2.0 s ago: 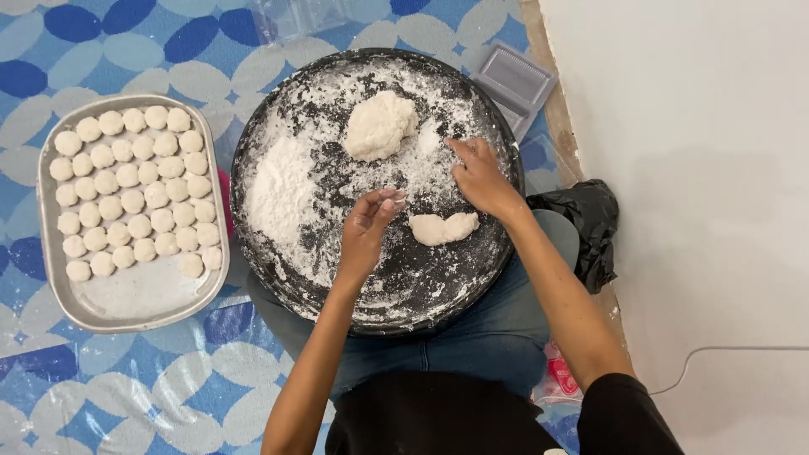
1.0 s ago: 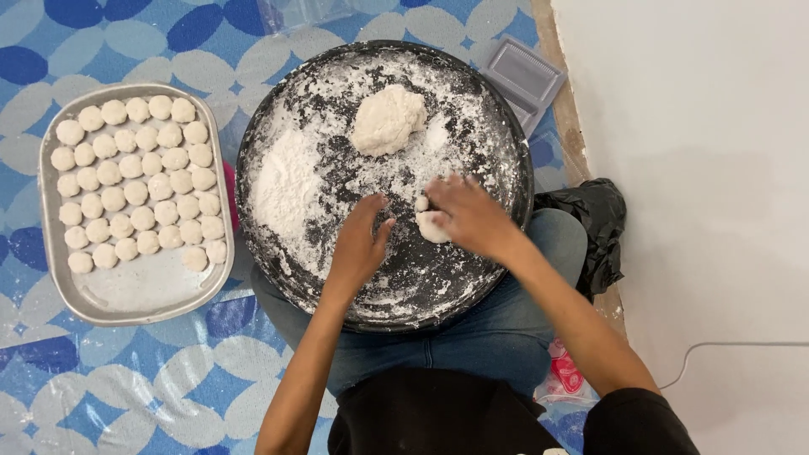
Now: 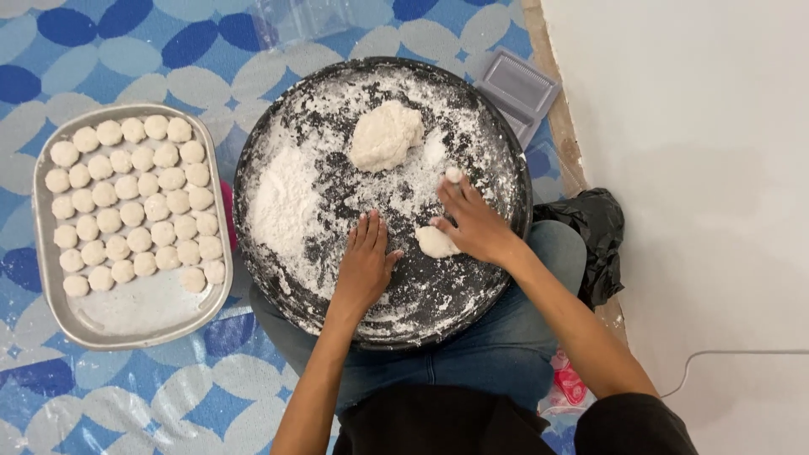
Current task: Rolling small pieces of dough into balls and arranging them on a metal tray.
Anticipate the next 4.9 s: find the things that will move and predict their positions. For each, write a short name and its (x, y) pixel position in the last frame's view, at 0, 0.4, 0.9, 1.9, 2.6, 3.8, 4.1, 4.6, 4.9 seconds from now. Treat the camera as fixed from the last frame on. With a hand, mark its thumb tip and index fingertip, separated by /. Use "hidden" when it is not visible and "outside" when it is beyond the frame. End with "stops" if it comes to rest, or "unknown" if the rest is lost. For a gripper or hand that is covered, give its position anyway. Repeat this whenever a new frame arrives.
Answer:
small dough ball: (454, 174) (461, 144) (461, 144) (461, 144) (461, 144) (461, 144) (467, 146) (476, 149) (481, 150)
right hand: (430, 217)/(438, 186) (425, 193)/(437, 168) (446, 197)/(461, 181) (437, 209)/(461, 181) (437, 217)/(450, 189) (456, 191)/(472, 183) (449, 171)/(471, 143) (442, 168)/(468, 141) (452, 202)/(476, 178)

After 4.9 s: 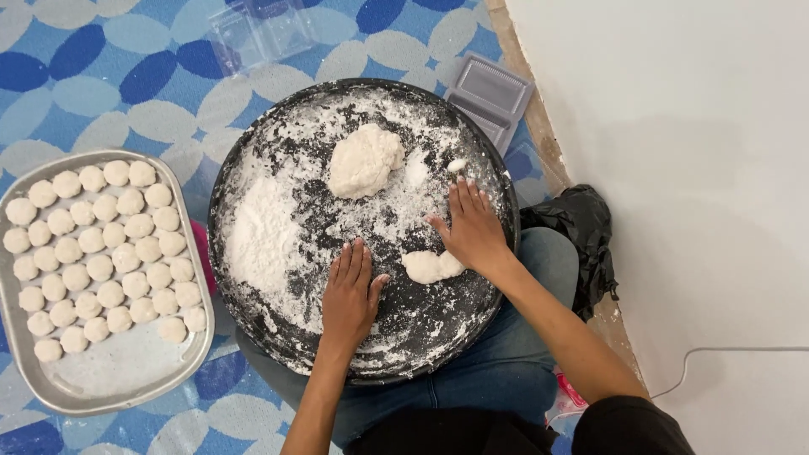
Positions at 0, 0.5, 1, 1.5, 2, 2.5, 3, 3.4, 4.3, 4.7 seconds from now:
small dough ball: (456, 166) (451, 157) (453, 180) (454, 181) (468, 180) (440, 167) hidden hidden hidden (430, 181)
right hand: (432, 217)/(455, 189) (447, 164)/(440, 156) (454, 167)/(442, 162) (467, 183)/(449, 169) (444, 217)/(458, 195) (440, 204)/(457, 184) (423, 196)/(429, 169) (433, 202)/(451, 170) (423, 194)/(432, 162) (431, 212)/(435, 177)

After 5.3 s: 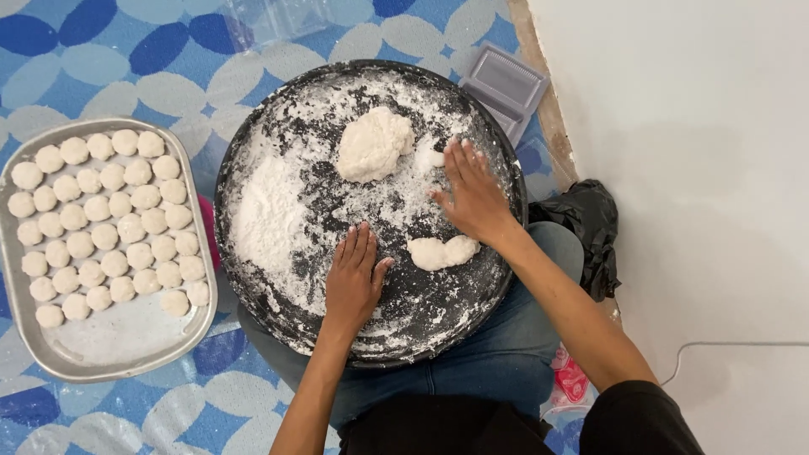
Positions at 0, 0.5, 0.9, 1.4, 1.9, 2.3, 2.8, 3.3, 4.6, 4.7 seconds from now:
small dough ball: (437, 159) hidden hidden hidden (444, 135) (443, 149) (442, 167) (391, 220) (381, 232) (376, 233)
left hand: (390, 260)/(375, 236) (392, 259)/(376, 234) (392, 259)/(376, 234) (391, 257)/(376, 233) (390, 255)/(374, 233) (390, 255)/(375, 231) (381, 247)/(367, 220) (400, 239)/(378, 212) (379, 237)/(355, 216) (380, 239)/(353, 214)
right hand: (431, 186)/(448, 150) (416, 175)/(436, 139) (410, 175)/(422, 133) (417, 174)/(428, 133) (434, 163)/(447, 129) (434, 161)/(436, 135) (441, 178)/(441, 163) (391, 223)/(392, 206) (386, 218)/(390, 196) (372, 231)/(377, 201)

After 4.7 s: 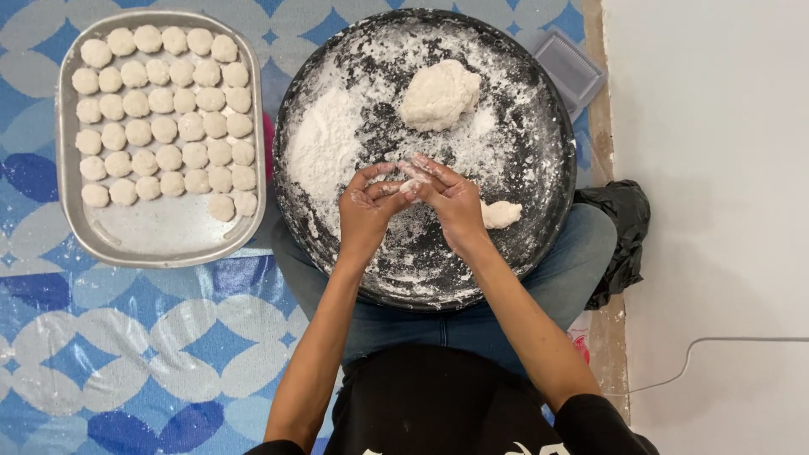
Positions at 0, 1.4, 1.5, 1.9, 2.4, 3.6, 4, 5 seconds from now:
small dough ball: (410, 188) (405, 187) (406, 186) (404, 182) (401, 180) (221, 199) (190, 214) (198, 216)
left hand: (412, 195)/(389, 166) (405, 194)/(379, 160) (407, 195)/(378, 162) (396, 183)/(370, 161) (394, 185)/(369, 162) (216, 201)/(186, 188) (185, 215)/(172, 203) (209, 216)/(194, 207)
right hand: (408, 184)/(417, 158) (401, 181)/(411, 156) (407, 179)/(416, 161) (407, 185)/(415, 168) (409, 180)/(415, 169) (271, 185)/(268, 170) (253, 214)/(239, 201) (236, 225)/(218, 191)

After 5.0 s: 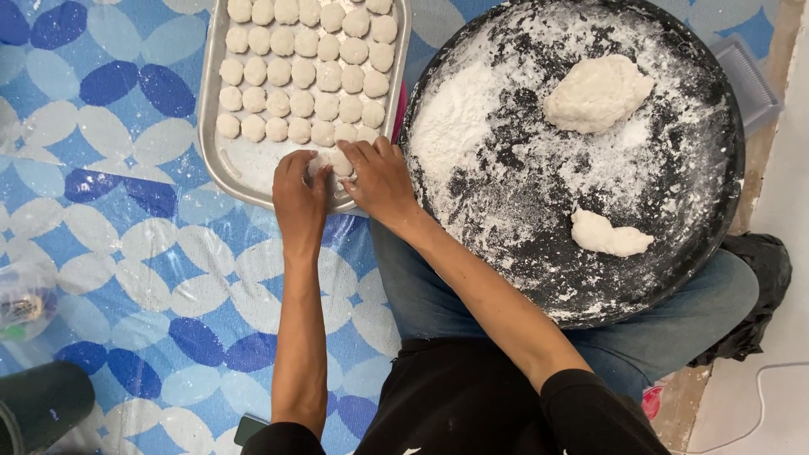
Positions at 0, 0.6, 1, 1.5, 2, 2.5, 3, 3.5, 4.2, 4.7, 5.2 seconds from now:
elongated strip of dough: (609, 236) (609, 236) (609, 236) (609, 236) (605, 244) (608, 235) (610, 236) (605, 241) (623, 249) (604, 261) (604, 261)
small torn piece of dough: hidden hidden hidden hidden hidden hidden hidden hidden (672, 257) (676, 220) (682, 221)
left hand: (328, 167)/(316, 154) (328, 173)/(323, 151) (326, 173)/(317, 145) (427, 182)/(434, 181) (579, 230)/(599, 218) (604, 244)/(630, 214) (593, 242)/(612, 226) (595, 245)/(609, 234) (605, 249)/(616, 241) (633, 220)/(630, 186) (623, 212)/(619, 163)
right hand: (344, 180)/(338, 142) (359, 178)/(351, 145) (453, 187)/(451, 162) (647, 262)/(656, 227) (636, 269)/(642, 233) (632, 248)/(639, 227) (645, 250)/(657, 237) (630, 269)/(644, 224) (656, 259)/(665, 249) (658, 238)/(716, 181) (627, 229)/(618, 190)

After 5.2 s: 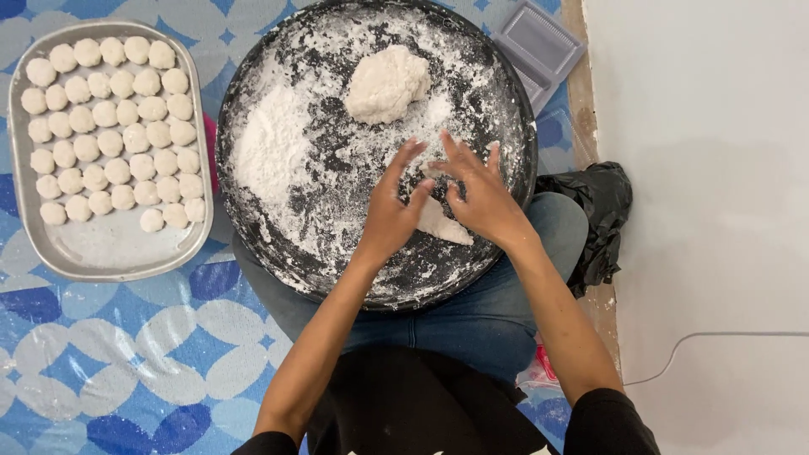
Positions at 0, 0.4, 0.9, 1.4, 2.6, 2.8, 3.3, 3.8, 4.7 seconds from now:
small torn piece of dough: (481, 165) (486, 164) (492, 163) (470, 148) (448, 128) (448, 131) (446, 138) (452, 121) hidden
left hand: (432, 175)/(415, 134) (431, 151)/(433, 112) (434, 156)/(430, 121) (447, 158)/(447, 125) (394, 102)/(384, 63) stops
right hand: (450, 188)/(432, 156) (466, 170)/(462, 121) (486, 165)/(487, 115) (460, 157)/(462, 140) (438, 149)/(459, 107) (424, 122)/(460, 75) (435, 156)/(458, 116) (449, 125)/(473, 62) (425, 140)/(431, 112)

